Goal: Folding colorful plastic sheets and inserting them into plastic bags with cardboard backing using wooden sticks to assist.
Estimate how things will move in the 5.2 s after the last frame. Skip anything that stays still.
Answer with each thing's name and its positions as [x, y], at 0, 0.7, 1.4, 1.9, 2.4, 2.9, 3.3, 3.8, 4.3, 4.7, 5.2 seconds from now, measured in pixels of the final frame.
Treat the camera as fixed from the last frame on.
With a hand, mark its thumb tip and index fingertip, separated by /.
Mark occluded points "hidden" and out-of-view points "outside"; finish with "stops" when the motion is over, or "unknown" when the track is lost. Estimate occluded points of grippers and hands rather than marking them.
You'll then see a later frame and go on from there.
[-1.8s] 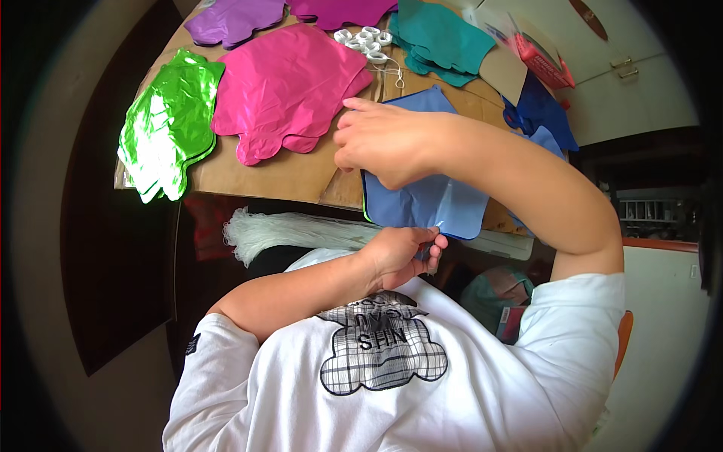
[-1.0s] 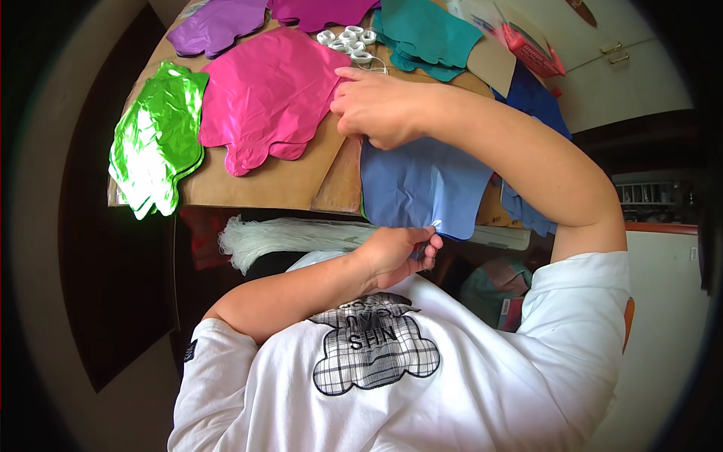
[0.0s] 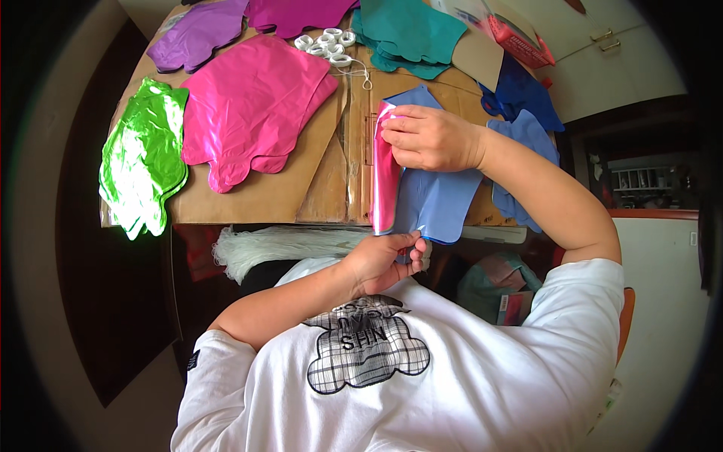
pink and blue foil balloon bundle: [418, 181] [415, 176] [416, 176] [413, 177] [412, 179] [412, 175] [420, 177] [416, 174] [391, 199] [383, 189] [383, 190]
left hand: [415, 232]/[420, 240] [415, 232]/[419, 239] [413, 230]/[418, 237] [398, 262]/[405, 270] [371, 177]/[379, 140] [371, 208]/[390, 131] [376, 209]/[388, 129] [374, 208]/[385, 127] [376, 210]/[389, 128] stops
right hand: [407, 156]/[407, 151] [403, 155]/[401, 149] [405, 155]/[402, 150] [406, 156]/[398, 150] [403, 157]/[402, 156] [435, 162]/[431, 151] [464, 222]/[438, 236] [469, 148]/[474, 154] [391, 147]/[402, 140] [391, 168]/[398, 148] [387, 167]/[392, 148]

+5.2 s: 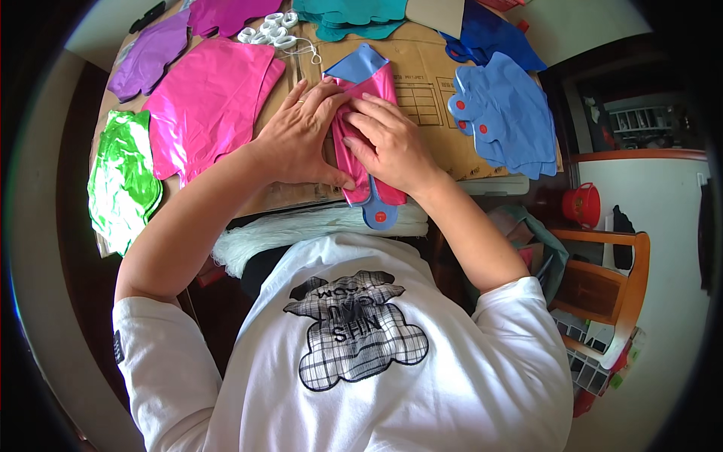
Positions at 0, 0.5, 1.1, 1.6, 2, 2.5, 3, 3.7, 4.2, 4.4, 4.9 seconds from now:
pink and blue foil balloon bundle: [352, 160] [363, 131] [365, 136] [372, 136] [371, 129] [390, 128] [395, 137] [385, 162] [397, 186] [400, 181] [389, 163]
left hand: [346, 180]/[346, 92] [343, 179]/[348, 91] [340, 182]/[344, 95] [347, 181]/[346, 93] [352, 175]/[340, 75] [377, 122]/[387, 112] [374, 122]/[388, 113] [360, 129]/[381, 116] [327, 105]/[384, 96] [389, 177]/[404, 151] [377, 168]/[385, 147]
right hand: [351, 137]/[352, 116] [360, 138]/[368, 83] [425, 144]/[427, 124] [369, 110]/[373, 116] [372, 112]/[370, 108] [406, 116]/[398, 112] [423, 137]/[403, 137] [431, 135]/[415, 136] [445, 154]/[434, 165] [449, 135]/[427, 139] [446, 104]/[407, 113]

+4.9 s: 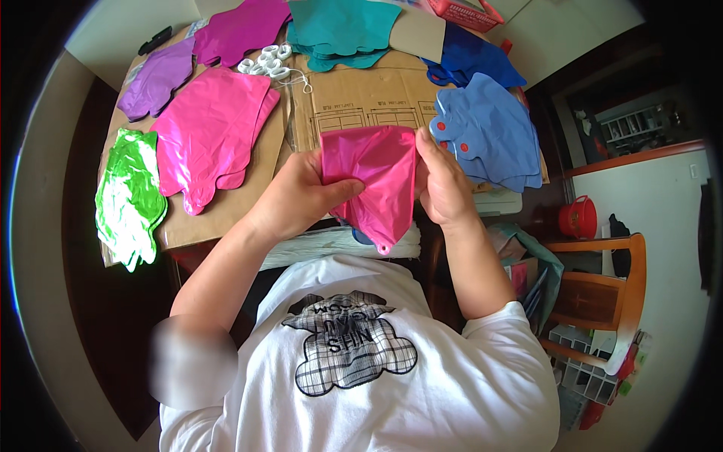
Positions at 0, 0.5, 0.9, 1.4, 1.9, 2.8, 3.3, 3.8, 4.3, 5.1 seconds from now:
pink and blue foil balloon bundle: [373, 181] [373, 172] [370, 179] [363, 181] [364, 173] [369, 197] [372, 210] [370, 226] [373, 195] [326, 203]
left hand: [362, 186]/[370, 167] [366, 176]/[361, 142] [330, 136]/[344, 142] [340, 140]/[348, 139] [337, 139]/[349, 140] [340, 177]/[348, 184] [335, 179]/[351, 178] [331, 173]/[343, 174] [334, 165]/[345, 159] [338, 213]/[352, 209]
right hand: [422, 124]/[389, 136] [387, 122]/[379, 133] [388, 126]/[385, 141] [382, 129]/[379, 143] [397, 164]/[400, 133] [406, 182]/[395, 191] [414, 189]/[408, 201] [434, 218]/[398, 200] [404, 194]/[402, 183] [341, 230]/[313, 194]

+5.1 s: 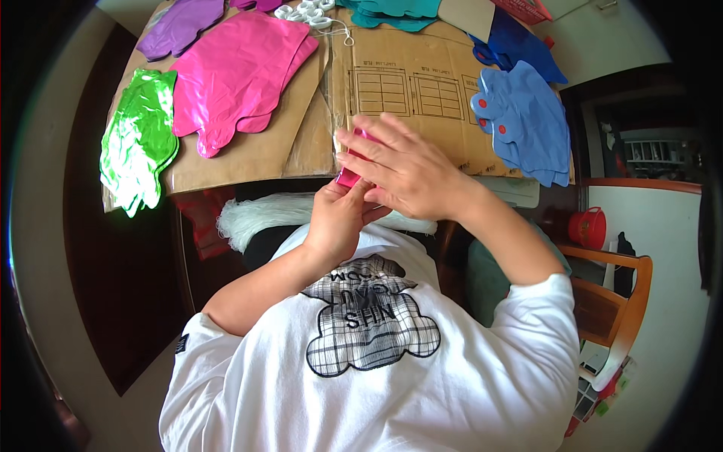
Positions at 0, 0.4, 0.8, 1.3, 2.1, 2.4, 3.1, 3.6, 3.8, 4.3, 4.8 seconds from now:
pink and blue foil balloon bundle: [355, 160] [354, 180] [386, 149] [483, 130] [562, 122] [557, 123] [476, 132] [417, 164] [408, 169] [396, 173] [382, 182]
cardboard backing card with blue barcode flap: [467, 16] [467, 16] [467, 16] [467, 16] [470, 8] [479, 8] [401, 147] [398, 121] [396, 127] [387, 134] [387, 147]
left hand: [365, 173]/[380, 171] [338, 173]/[369, 174] [356, 168]/[382, 163] [449, 143]/[464, 143] [447, 34]/[447, 27] [462, 26]/[462, 26] [371, 211]/[391, 193] [385, 214]/[389, 187] [386, 215]/[389, 185] [382, 218]/[390, 200] [373, 207]/[379, 197]
right hand: [368, 191]/[344, 148] [359, 204]/[330, 154] [439, 154]/[449, 92] [489, 153]/[480, 132] [562, 134]/[563, 133] [557, 136]/[560, 132] [484, 150]/[482, 138] [424, 182]/[420, 175] [416, 186]/[412, 180] [404, 189]/[400, 183] [388, 200]/[382, 191]

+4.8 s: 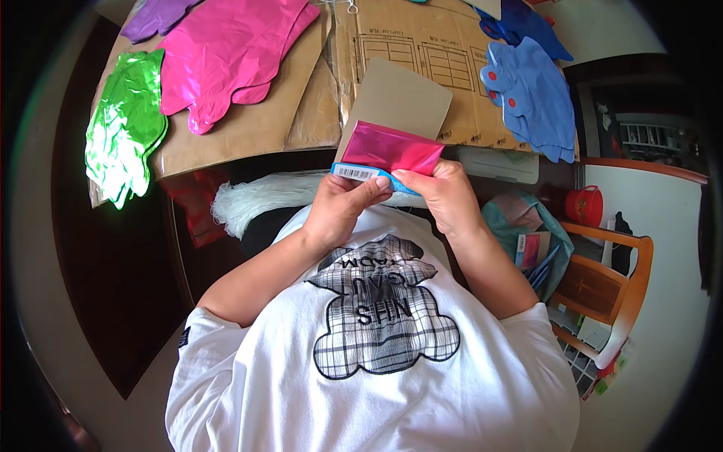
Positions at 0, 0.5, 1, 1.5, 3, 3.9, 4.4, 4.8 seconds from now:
pink and blue foil balloon bundle: [391, 153] [384, 142] [354, 132] [351, 134] [348, 134] [343, 137] [374, 141] [379, 144]
cardboard backing card with blue barcode flap: [395, 116] [393, 110] [391, 81] [387, 76] [387, 80] [380, 84] [382, 102] [387, 107]
left hand: [381, 180]/[387, 169] [372, 168]/[377, 166] [367, 158]/[375, 154] [372, 156]/[379, 149] [370, 154]/[380, 150] [371, 157]/[375, 145] [373, 168]/[376, 152] [375, 172]/[381, 157]
right hand: [398, 172]/[391, 163] [461, 149]/[460, 114] [368, 147]/[339, 124] [371, 144]/[337, 124] unknown

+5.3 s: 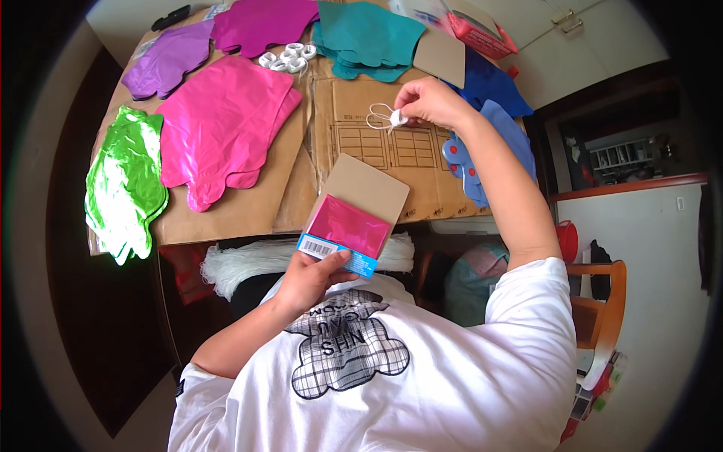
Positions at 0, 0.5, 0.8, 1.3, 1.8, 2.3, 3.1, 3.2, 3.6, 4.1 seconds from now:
pink and blue foil balloon bundle: [349, 227] [351, 229] [350, 228] [352, 228] [350, 229] [349, 228] [345, 246] [343, 246] [348, 244] [350, 242]
cardboard backing card with blue barcode flap: [360, 199] [362, 201] [361, 200] [364, 200] [362, 199] [362, 199] [349, 200] [346, 201] [339, 198] [347, 195]
small white ribbon roll: [398, 118] [390, 111] [377, 121] [375, 125] [375, 122] [381, 117] [352, 228] [350, 229] hidden hidden
right hand: [401, 110]/[398, 107] [390, 115]/[401, 116] [386, 121]/[377, 111] [386, 134]/[379, 122] [391, 135]/[388, 115] [389, 127]/[391, 123] [371, 244]/[366, 238] [372, 245]/[362, 237] [366, 224]/[351, 211] [362, 232]/[355, 228]

